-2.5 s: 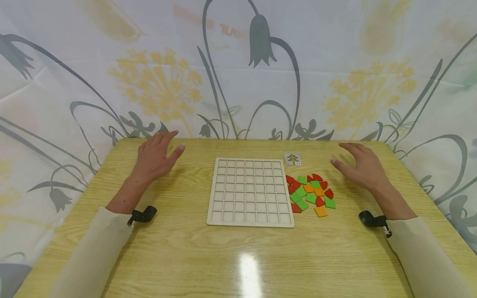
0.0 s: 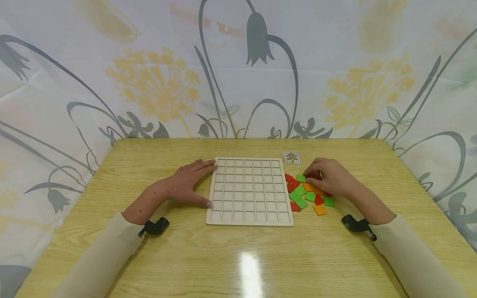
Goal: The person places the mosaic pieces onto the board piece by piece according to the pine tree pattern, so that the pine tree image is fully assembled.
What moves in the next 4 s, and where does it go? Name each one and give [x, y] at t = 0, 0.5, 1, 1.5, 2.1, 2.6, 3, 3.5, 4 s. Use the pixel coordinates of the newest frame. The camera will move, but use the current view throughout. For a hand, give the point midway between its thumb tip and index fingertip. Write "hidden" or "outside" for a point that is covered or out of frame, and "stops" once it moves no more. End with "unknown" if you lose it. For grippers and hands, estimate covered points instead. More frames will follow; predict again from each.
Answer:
red triangle mosaic piece: hidden hidden [307, 176] [304, 175] [293, 167] [276, 162] [262, 160] [251, 158] [248, 162]
right hand: [306, 178] [307, 178] [308, 177] [306, 174] [295, 165] [278, 160] [266, 158] [254, 156] [251, 159]

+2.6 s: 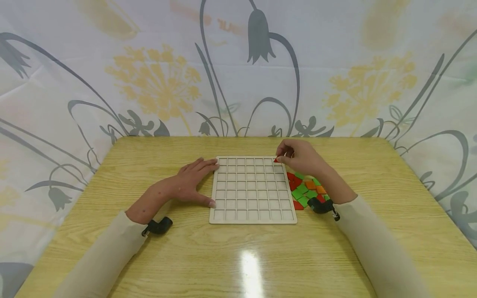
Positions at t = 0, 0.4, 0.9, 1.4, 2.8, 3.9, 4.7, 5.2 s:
red triangle mosaic piece: [277, 161] [263, 159] [252, 157] [249, 160] stops
right hand: [279, 158] [267, 157] [255, 154] [252, 157] [253, 157] [280, 161] [290, 173] [291, 176]

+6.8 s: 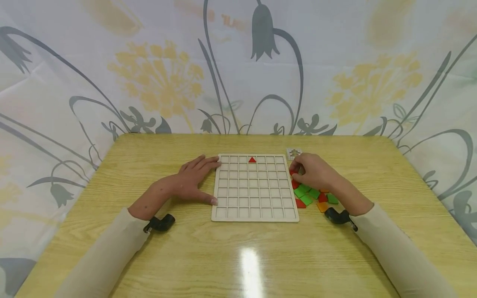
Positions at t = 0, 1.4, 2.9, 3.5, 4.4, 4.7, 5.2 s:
red quarter-circle mosaic piece: [294, 171] [292, 168] [276, 163] [265, 163] [261, 166] stops
right hand: [292, 174] [293, 168] [277, 162] [266, 162] [263, 164] [264, 163] [269, 163]

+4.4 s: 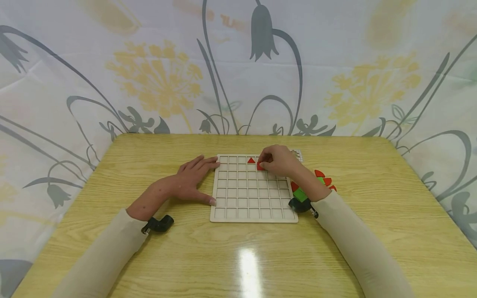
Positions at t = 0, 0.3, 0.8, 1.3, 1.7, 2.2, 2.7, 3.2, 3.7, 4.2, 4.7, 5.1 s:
red quarter-circle mosaic piece: hidden hidden hidden hidden hidden [302, 181] [302, 181] [303, 179] [303, 180] [295, 178] [281, 173] [269, 170]
right hand: [262, 164] [263, 164] [268, 164] [282, 168] [293, 173] [303, 179] [304, 180] [303, 180] [304, 180] [297, 177] [283, 172] [272, 169]

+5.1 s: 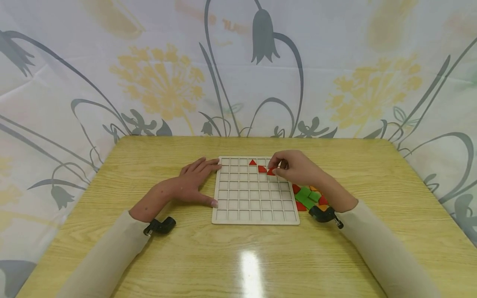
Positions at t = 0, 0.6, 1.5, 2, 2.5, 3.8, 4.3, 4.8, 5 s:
red quarter-circle mosaic piece: [271, 172] [259, 170] [246, 167] stops
right hand: [274, 170] [261, 167] [248, 164] [247, 165] [246, 167] [265, 166] [283, 166] [298, 169] [304, 171]

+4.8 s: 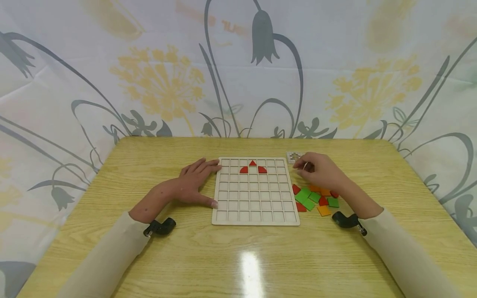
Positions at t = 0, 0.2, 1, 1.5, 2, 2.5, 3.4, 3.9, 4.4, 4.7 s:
green square mosaic piece: hidden hidden [308, 174] [309, 173] [308, 172] [296, 170] [268, 168] [256, 168] stops
right hand: [298, 170] [304, 171] [309, 174] [310, 174] [310, 172] [299, 169] [271, 166] [260, 165] [256, 166] [255, 165]

